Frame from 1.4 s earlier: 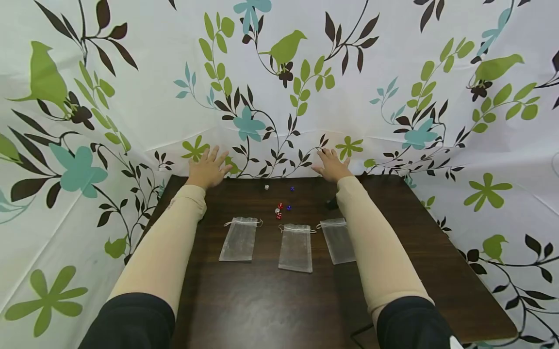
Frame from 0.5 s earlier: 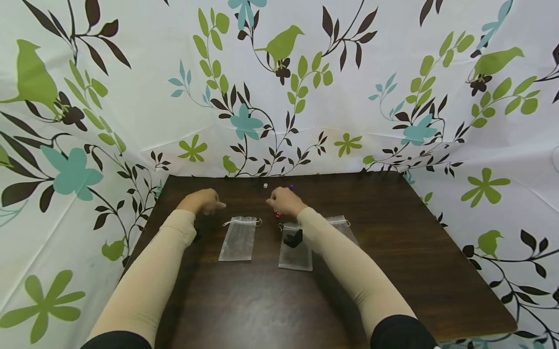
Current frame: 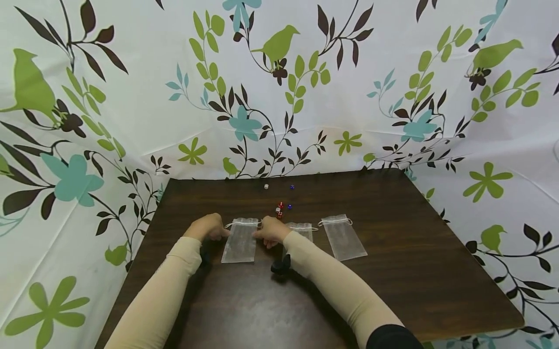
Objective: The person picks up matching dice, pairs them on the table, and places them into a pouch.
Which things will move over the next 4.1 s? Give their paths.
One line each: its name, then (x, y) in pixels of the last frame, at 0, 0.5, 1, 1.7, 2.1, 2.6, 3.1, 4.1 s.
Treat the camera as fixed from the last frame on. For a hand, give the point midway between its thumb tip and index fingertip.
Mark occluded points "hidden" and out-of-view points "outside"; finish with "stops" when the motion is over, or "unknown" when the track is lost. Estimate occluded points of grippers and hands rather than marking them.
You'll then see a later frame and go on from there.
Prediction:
sheer white drawstring pouch: (240, 240) (243, 237) (237, 222) (236, 227) (236, 231) stops
right hand: (252, 240) (252, 238) (245, 225) (247, 238) (246, 244) (247, 243) (247, 243) (235, 233)

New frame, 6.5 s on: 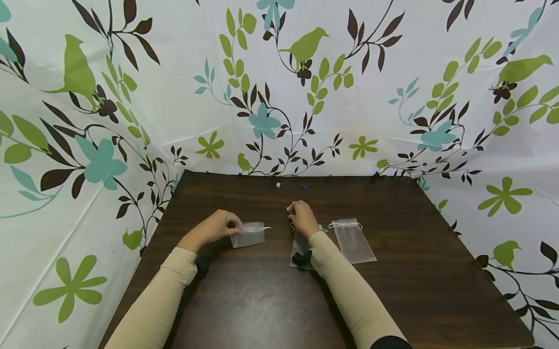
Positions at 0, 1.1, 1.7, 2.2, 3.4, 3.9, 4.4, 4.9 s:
red die: (290, 213) (265, 212) stops
red die: (292, 204) (292, 204) (292, 204) hidden (291, 204) (283, 199) (268, 213) (269, 212)
right hand: (286, 215) (259, 215) (260, 215) (268, 205) (288, 204) (280, 199) (265, 214) (263, 215)

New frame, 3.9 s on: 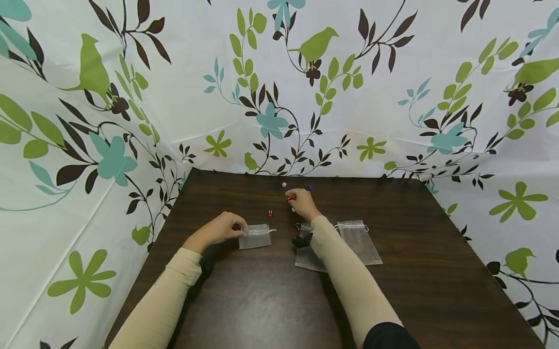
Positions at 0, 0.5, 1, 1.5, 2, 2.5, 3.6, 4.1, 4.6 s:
red die: (289, 199) (274, 212) (275, 212) (274, 212) hidden hidden hidden hidden hidden
right hand: (286, 199) (270, 214) (269, 215) (268, 215) (265, 213) stops

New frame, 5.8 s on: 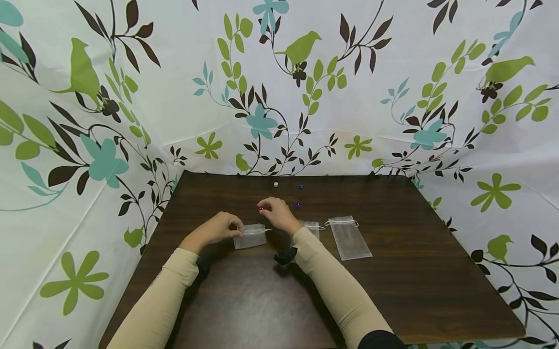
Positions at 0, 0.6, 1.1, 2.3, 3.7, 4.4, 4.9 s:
red die: (260, 208) (261, 208) (260, 209) (259, 212) (257, 220) (258, 222) (264, 235)
right hand: (255, 210) (256, 210) (255, 211) (253, 215) (252, 222) (252, 223) (261, 213)

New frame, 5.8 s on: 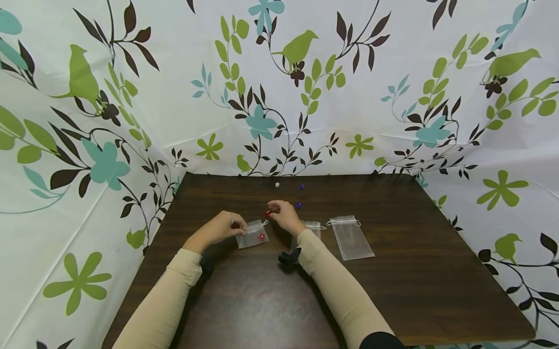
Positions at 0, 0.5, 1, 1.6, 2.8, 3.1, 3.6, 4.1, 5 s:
red die: (268, 213) (268, 212) (267, 213) (267, 211) (263, 210) (263, 209) (262, 208) (259, 210) (253, 212)
right hand: (266, 211) (264, 213) (263, 213) (263, 213) (259, 210) (259, 209) (257, 208) (254, 210) (249, 213)

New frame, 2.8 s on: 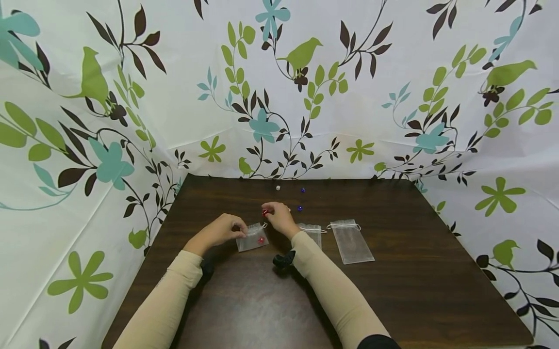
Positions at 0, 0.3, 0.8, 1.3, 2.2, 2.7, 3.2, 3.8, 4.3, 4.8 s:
red die: (265, 212) (264, 211) (264, 210) (260, 212) (255, 214) (254, 216) (255, 217) (255, 230) (254, 241) (252, 238)
right hand: (261, 212) (260, 211) (259, 210) (256, 212) (251, 215) (249, 217) (250, 218) (248, 224) (255, 230) (256, 230)

